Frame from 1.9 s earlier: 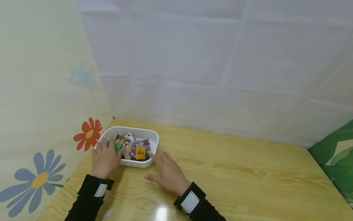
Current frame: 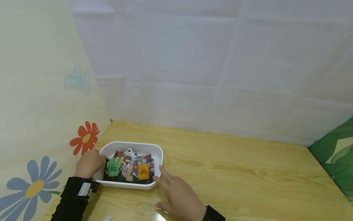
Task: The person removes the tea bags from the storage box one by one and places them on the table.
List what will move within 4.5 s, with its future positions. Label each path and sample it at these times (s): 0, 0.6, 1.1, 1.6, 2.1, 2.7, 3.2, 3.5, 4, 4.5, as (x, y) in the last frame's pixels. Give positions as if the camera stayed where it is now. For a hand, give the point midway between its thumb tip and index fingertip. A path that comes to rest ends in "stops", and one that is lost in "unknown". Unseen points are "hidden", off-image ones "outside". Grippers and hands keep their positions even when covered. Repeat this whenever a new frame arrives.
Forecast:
tea bag with orange label: (144, 171) (144, 171) (144, 171) (143, 170) (142, 172) (152, 160) (196, 151) (213, 150) (227, 155) (239, 156)
left hand: (109, 160) (113, 150) (114, 148) (115, 149) (114, 150) stops
right hand: (161, 192) (162, 190) (153, 167) (148, 165) (150, 171) (160, 161) (203, 145) (222, 142) (235, 147) (249, 151)

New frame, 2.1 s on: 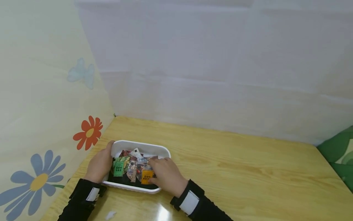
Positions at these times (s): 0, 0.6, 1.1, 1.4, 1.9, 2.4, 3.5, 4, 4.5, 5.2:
tea bag with orange label: (148, 175) (159, 164) (206, 156) (224, 156) (238, 161) (252, 163) (254, 164) stops
tea bag with beige label: (132, 173) (132, 173) (132, 173) (132, 173) (132, 173) (132, 173) (132, 173) (132, 173) (132, 173) (144, 175)
right hand: (155, 174) (167, 165) (214, 150) (234, 148) (248, 153) (262, 158) (266, 156) (216, 150) (171, 161) (149, 172)

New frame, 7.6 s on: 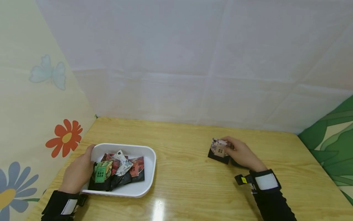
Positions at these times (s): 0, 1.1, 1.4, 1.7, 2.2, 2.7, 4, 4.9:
tea bag with beige label: (220, 151) (218, 152) (218, 153) (217, 154) (211, 156) stops
white and black tea bag: (124, 170) (124, 170) (124, 170) (124, 170) (124, 170) (124, 170) (116, 174) (114, 171)
right hand: (228, 144) (228, 146) (229, 146) (227, 146) (189, 155) (151, 166) (129, 171) (129, 172)

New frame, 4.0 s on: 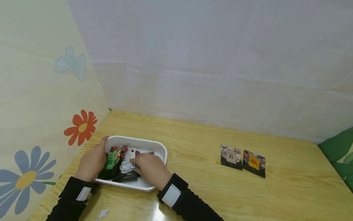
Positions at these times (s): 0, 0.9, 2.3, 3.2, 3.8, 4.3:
white and black tea bag: (127, 167) (125, 164) (150, 140) (209, 148) (208, 151) (206, 152)
right hand: (139, 166) (139, 167) (168, 136) (225, 142) (223, 145) (223, 145)

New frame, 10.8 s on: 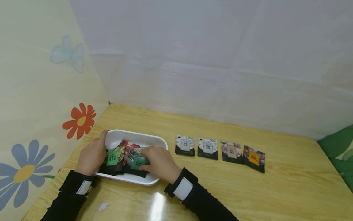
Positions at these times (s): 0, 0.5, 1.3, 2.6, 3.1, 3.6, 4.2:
dark tea bag with green label: (137, 162) (152, 149) (187, 168) (182, 170) (181, 170) (176, 173) (176, 173)
right hand: (147, 164) (162, 150) (197, 162) (192, 164) (191, 163) (165, 155) (143, 153)

